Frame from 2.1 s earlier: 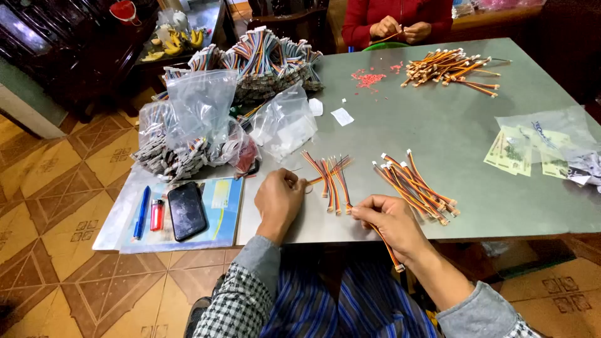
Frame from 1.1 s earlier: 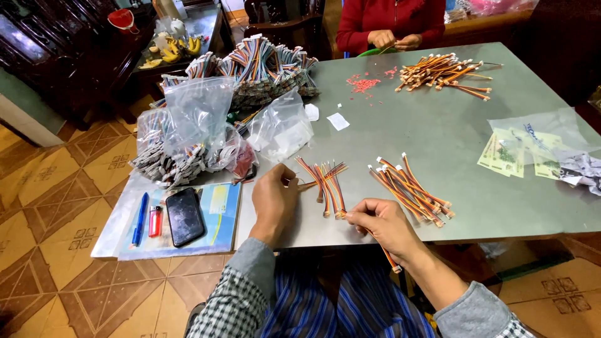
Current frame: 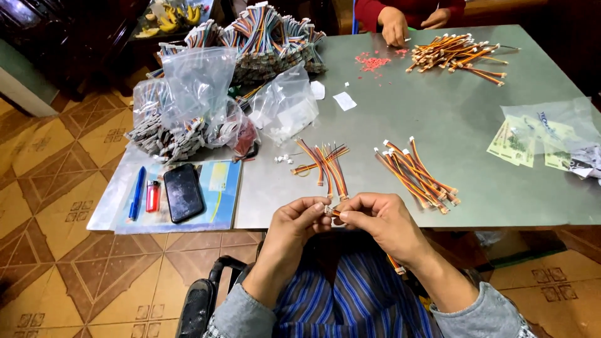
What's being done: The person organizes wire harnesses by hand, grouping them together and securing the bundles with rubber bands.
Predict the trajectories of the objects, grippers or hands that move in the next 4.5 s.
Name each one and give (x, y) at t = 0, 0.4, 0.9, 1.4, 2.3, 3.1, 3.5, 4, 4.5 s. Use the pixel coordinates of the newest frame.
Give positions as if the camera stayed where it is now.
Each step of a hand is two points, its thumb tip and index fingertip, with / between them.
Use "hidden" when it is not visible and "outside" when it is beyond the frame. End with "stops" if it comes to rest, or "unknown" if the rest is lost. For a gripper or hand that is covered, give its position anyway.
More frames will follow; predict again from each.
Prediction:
left hand: (323, 205)/(331, 202) (325, 208)/(332, 208) (330, 219)/(331, 211) stops

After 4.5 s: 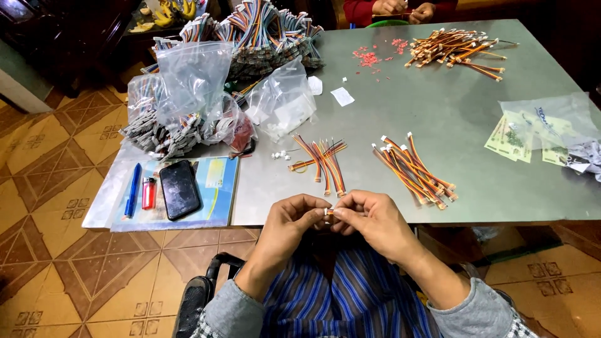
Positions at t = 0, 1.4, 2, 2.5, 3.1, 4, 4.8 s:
orange multicolor wire harness: (372, 236) (366, 242) (362, 240) (356, 248) (365, 240) (361, 245) (368, 239)
left hand: (325, 212)/(329, 205) (324, 210)/(327, 220) (329, 219)/(328, 207) (327, 222)/(326, 207) (324, 223)/(329, 208) (320, 210)/(325, 219) (325, 204)/(328, 214)
right hand: (337, 212)/(330, 211) (334, 218)/(335, 225) (334, 213)/(334, 221) (335, 222)/(332, 206) (338, 217)/(339, 199) (332, 220)/(331, 214) (331, 216)/(334, 223)

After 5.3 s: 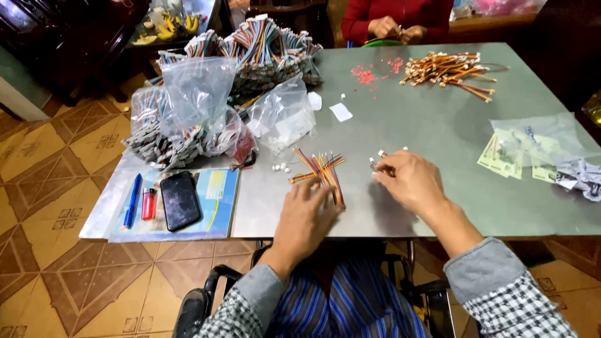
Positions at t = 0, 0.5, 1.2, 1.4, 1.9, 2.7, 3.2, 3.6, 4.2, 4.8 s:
orange multicolor wire harness: (335, 182) (338, 174) (364, 182) (366, 181) (334, 180) (334, 215) (341, 234) (338, 262) (351, 250) (366, 236)
left hand: (339, 211)/(334, 188) (342, 216)/(334, 205) (348, 215)/(338, 201) (358, 218)/(348, 208) (333, 193)/(338, 197) (328, 233)/(328, 242) (332, 262)/(329, 272) (329, 227)/(330, 226) (326, 217)/(321, 227) (279, 174)/(269, 165)
right hand: (378, 176)/(378, 171) (349, 179)/(354, 185) (365, 190)/(368, 180) (364, 188)/(367, 180) (347, 199)/(340, 197) (325, 225)/(330, 227) (341, 212)/(344, 212) (325, 236)/(336, 245) (329, 229)/(331, 236) (338, 218)/(338, 218)

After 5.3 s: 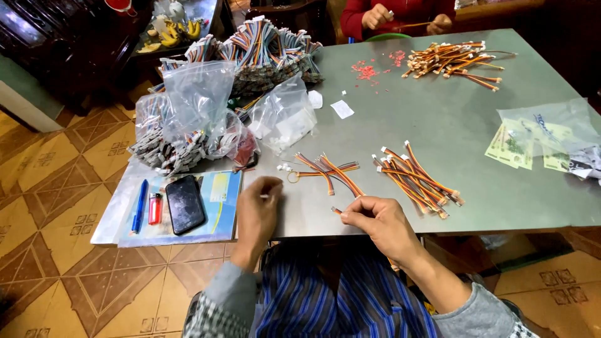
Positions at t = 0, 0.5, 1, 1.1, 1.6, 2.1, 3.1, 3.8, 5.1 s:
orange multicolor wire harness: (372, 235) (368, 245) (369, 246) (370, 248) (373, 252) (371, 250) (370, 247) (370, 247) (370, 253)
small white plastic connector: (291, 191) (323, 223) (324, 225) (326, 227) (329, 230) stops
left hand: (279, 185)/(282, 181) (319, 219)/(325, 218) (321, 222)/(327, 221) (323, 223)/(327, 224) (325, 234)/(328, 226) (326, 231)/(329, 225) (326, 226)/(330, 221) (326, 226)/(330, 221) (331, 224)/(331, 232)
right hand: (343, 217)/(343, 217) (336, 228)/(333, 232) (336, 229)/(335, 233) (337, 229)/(338, 237) (340, 233)/(338, 239) (339, 231)/(338, 239) (338, 228)/(335, 236) (339, 228)/(335, 232) (332, 230)/(332, 236)

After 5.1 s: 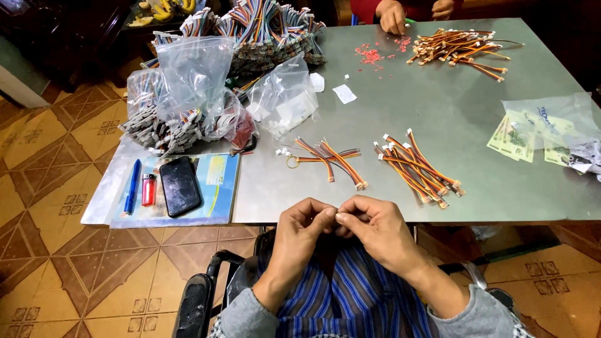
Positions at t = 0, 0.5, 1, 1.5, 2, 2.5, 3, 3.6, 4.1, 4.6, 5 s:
orange multicolor wire harness: (373, 240) (377, 239) (388, 218) hidden hidden hidden hidden (416, 166) stops
orange multicolor wire harness: (345, 162) (345, 162) (345, 162) (346, 163) (349, 163) (377, 139) (386, 122) (369, 165) (369, 189) (354, 196) (356, 199)
orange multicolor wire harness: (341, 163) (341, 163) (341, 163) (342, 162) (345, 164) (365, 132) (357, 145) stops
small white plastic connector: (335, 215) (334, 215) (346, 194) hidden hidden hidden hidden hidden hidden hidden hidden
left hand: (335, 210)/(335, 218) (328, 208)/(332, 217) (338, 198)/(338, 203) (349, 193)/(337, 164) (349, 192)/(337, 163) (349, 190)/(334, 162) (348, 193)/(333, 162) (353, 196)/(338, 182) (349, 215)/(349, 214) (347, 216)/(350, 222) (347, 222)/(348, 231)
right hand: (336, 216)/(335, 223) (336, 215)/(338, 222) (353, 196)/(352, 202) (355, 175)/(360, 167) (357, 174)/(363, 173) (380, 151)/(378, 144) (384, 135)/(379, 125) (355, 177)/(353, 175) (352, 200)/(357, 209) (343, 213)/(345, 215) (346, 206)/(352, 210)

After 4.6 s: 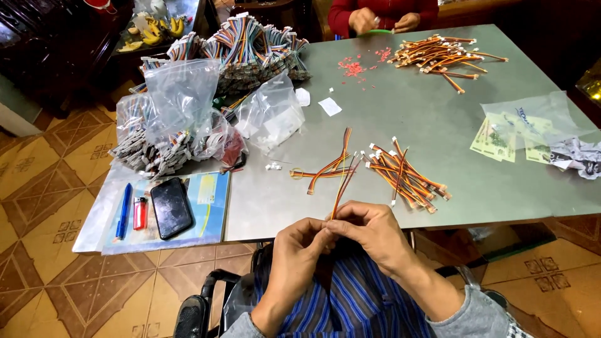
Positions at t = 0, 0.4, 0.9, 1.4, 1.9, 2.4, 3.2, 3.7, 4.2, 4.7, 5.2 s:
orange multicolor wire harness: (335, 208) (338, 211) (343, 230) (334, 273) (340, 257) (357, 237) (359, 246) (361, 249) (362, 253) (362, 250) (365, 248)
small white plastic connector: hidden hidden hidden hidden hidden (261, 169) (318, 221) (320, 224) (320, 227) stops
left hand: (333, 228)/(336, 234) (333, 234)/(334, 243) (338, 255)/(337, 265) (325, 232)/(326, 232) (316, 217)/(310, 231) (267, 172)/(266, 167) (313, 219)/(318, 215) (315, 220)/(320, 217) (318, 231)/(319, 222) (315, 232)/(319, 225) (319, 232)/(323, 225)
right hand: (328, 225)/(330, 227) (331, 218)/(337, 222) (346, 202)/(348, 204) (321, 238)/(329, 248) (320, 225)/(319, 230) (331, 216)/(330, 215) (327, 229)/(324, 226) (329, 230)/(326, 227) (326, 232)/(327, 236) (329, 231)/(331, 240) (332, 228)/(330, 236)

